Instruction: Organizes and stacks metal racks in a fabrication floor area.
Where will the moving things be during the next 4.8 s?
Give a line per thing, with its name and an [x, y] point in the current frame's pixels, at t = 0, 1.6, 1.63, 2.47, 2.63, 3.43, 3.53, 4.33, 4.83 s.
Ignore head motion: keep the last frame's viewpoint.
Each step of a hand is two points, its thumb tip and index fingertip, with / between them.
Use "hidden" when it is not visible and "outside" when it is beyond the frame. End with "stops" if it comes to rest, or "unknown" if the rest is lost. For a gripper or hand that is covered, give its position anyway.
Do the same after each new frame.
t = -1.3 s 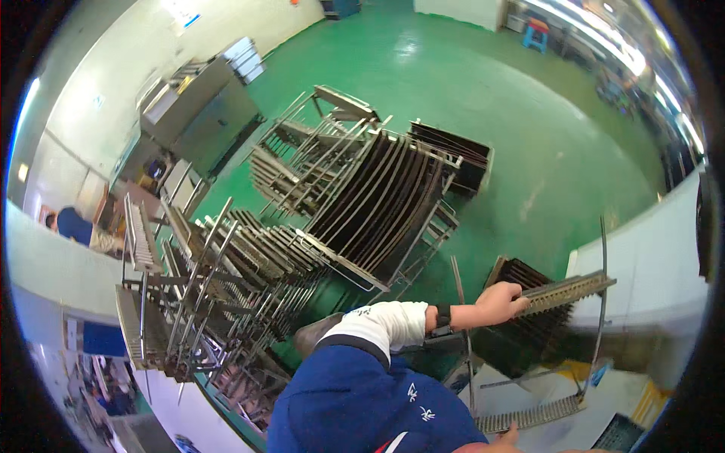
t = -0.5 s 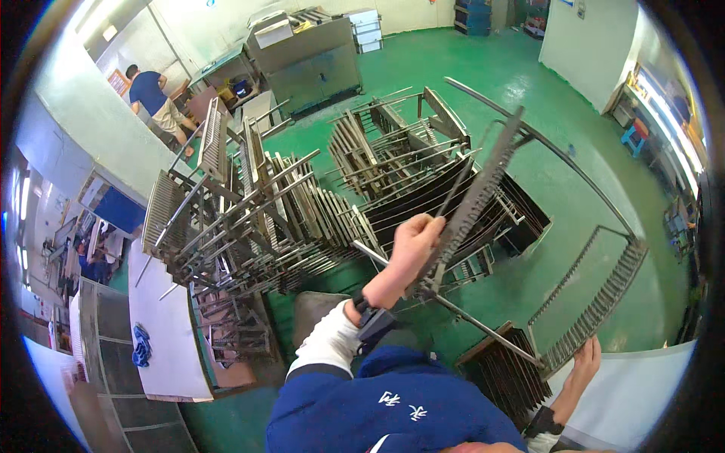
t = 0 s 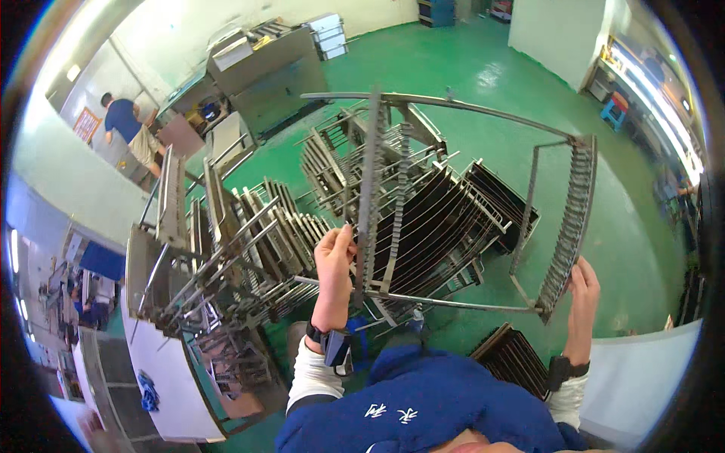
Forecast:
slotted metal rack: [467, 206] [626, 152] [627, 150] [606, 112] [603, 104] [536, 76] [529, 76] [468, 74] [455, 89]
left hand: [346, 228]/[352, 239] [537, 145]/[537, 152] [539, 145]/[539, 152] [533, 119]/[534, 126] [536, 122]/[538, 127] [496, 129]/[502, 133] [489, 131]/[496, 135] [430, 142]/[439, 146] [430, 166]/[436, 173]
right hand: [577, 269]/[576, 258] [625, 238]/[628, 245] [626, 238]/[628, 244] [621, 186]/[623, 187] [617, 168]/[618, 169] [557, 107]/[555, 105] [551, 104]/[551, 103] [498, 98]/[497, 97] [500, 117]/[500, 117]

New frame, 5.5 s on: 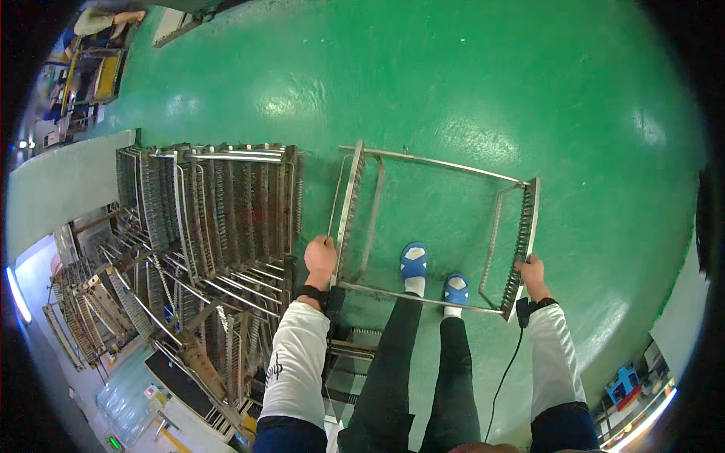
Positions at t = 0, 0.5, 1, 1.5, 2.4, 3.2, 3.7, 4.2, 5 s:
slotted metal rack with long rods: hidden hidden hidden [204, 306] [231, 294] [215, 309] [203, 301] [449, 248] [433, 230]
left hand: [332, 241]/[329, 245] [360, 257]/[347, 243] [386, 298]/[380, 292] [351, 330]/[348, 324] [197, 294]/[184, 293] [171, 281]/[165, 284] [144, 281]/[136, 286] [350, 259]/[330, 263] [357, 243]/[338, 250]
right hand: [517, 266]/[523, 263] [524, 260]/[529, 261] [519, 272]/[521, 273] [496, 258]/[496, 257] [324, 347]/[335, 333] [342, 352]/[346, 361] [375, 344]/[368, 355] [550, 268]/[541, 276] [536, 225]/[535, 230]

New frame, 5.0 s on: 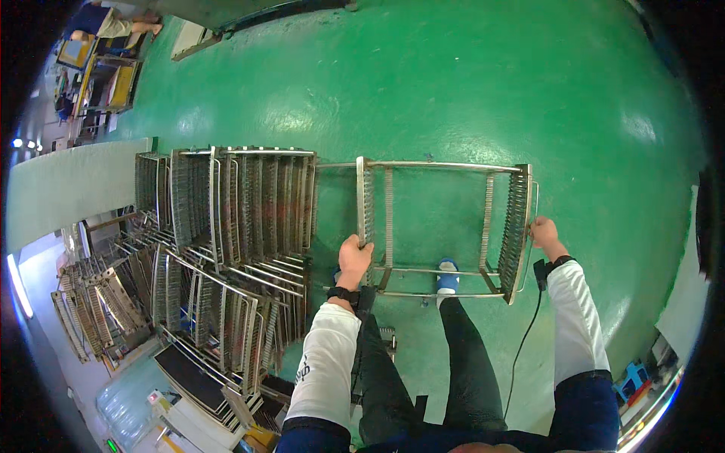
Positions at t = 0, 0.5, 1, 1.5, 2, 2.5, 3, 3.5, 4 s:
slotted metal rack with long rods: [439, 230] [452, 230] [455, 224] [463, 223] [463, 219] [447, 228] stops
left hand: [371, 244]/[355, 250] [383, 246]/[375, 245] [392, 250]/[381, 245] [392, 251]/[384, 247] [420, 264]/[407, 253] [345, 316]/[339, 312] [214, 309]/[204, 307] [204, 296]/[185, 289] [193, 299]/[177, 300]
right hand: [532, 224]/[532, 228] [541, 235]/[543, 238] [529, 238]/[535, 236] [542, 244]/[553, 238] [532, 273]/[536, 278] [407, 282]/[411, 284] [359, 329]/[365, 336] [373, 335]/[380, 351] [384, 339]/[388, 351]

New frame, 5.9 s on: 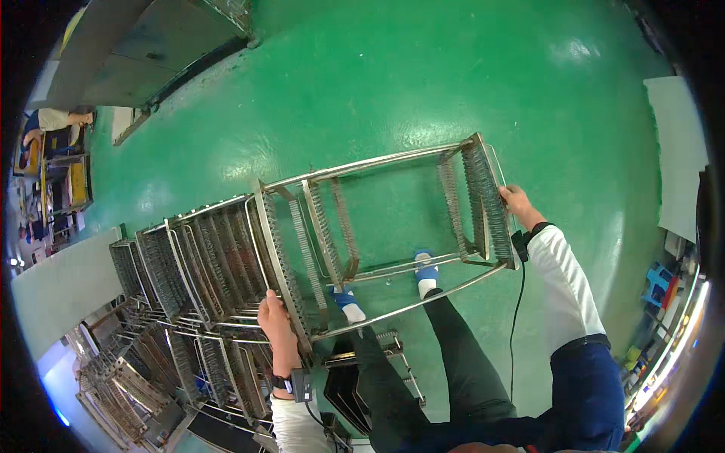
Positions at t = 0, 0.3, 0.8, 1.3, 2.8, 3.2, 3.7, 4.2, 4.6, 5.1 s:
slotted metal rack with two handles: [387, 236] [379, 233] [389, 245] [399, 242] [406, 237] [403, 233] [404, 232] [414, 221] [418, 225] [409, 223]
left hand: [268, 292]/[278, 309] [263, 290]/[273, 306] [312, 324]/[321, 339] [346, 313]/[352, 328] [326, 301]/[336, 320] [315, 297]/[326, 314] [317, 291]/[326, 308] [335, 265]/[342, 280] [336, 269]/[347, 283] [330, 265]/[327, 265]
right hand: [500, 187]/[502, 193] [498, 189]/[500, 195] [443, 164]/[449, 171] [387, 155]/[395, 148] [427, 308]/[429, 318] [409, 322]/[401, 335] [399, 325]/[406, 332] [415, 304]/[410, 310] [489, 253]/[487, 257] [503, 227]/[510, 225]

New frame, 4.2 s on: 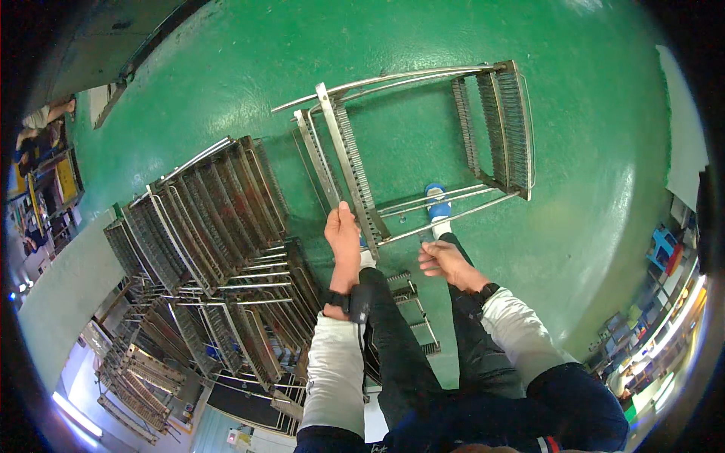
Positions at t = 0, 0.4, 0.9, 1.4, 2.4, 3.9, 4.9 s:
slotted metal rack with two handles: [428, 153] [432, 155] [420, 148] [413, 151] [413, 150] [398, 158] [402, 157]
left hand: [343, 205]/[352, 221] [344, 210]/[357, 224] [337, 206]/[333, 207] [322, 212]/[319, 216] [315, 214]/[312, 216] [380, 248]/[380, 241] [393, 233]/[387, 228]
right hand: [429, 243]/[425, 249] [506, 190]/[503, 193] [518, 164]/[526, 162] [523, 170]/[532, 172] [494, 171]/[503, 170] [527, 155]/[532, 153] [544, 154]/[542, 156]

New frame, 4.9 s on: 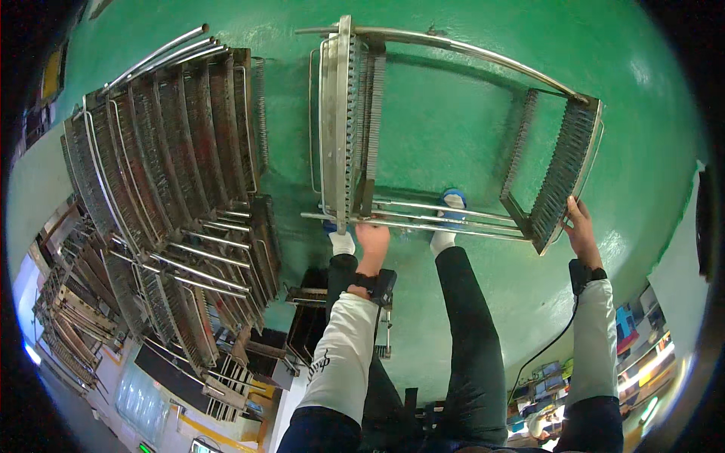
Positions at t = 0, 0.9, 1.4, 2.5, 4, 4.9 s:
narrow slotted metal rack: hidden [163, 325] [163, 325] [162, 321] hidden [475, 131]
left hand: [375, 212]/[369, 204] [405, 233]/[399, 236] [272, 274]/[272, 274] [154, 281]/[157, 291] [81, 384]/[81, 400] [520, 197]/[512, 190]
right hand: [572, 199]/[566, 198] [531, 207]/[532, 208] [383, 222]/[384, 218] [285, 274]/[290, 280] [256, 316]/[265, 308] [340, 183]/[316, 188]

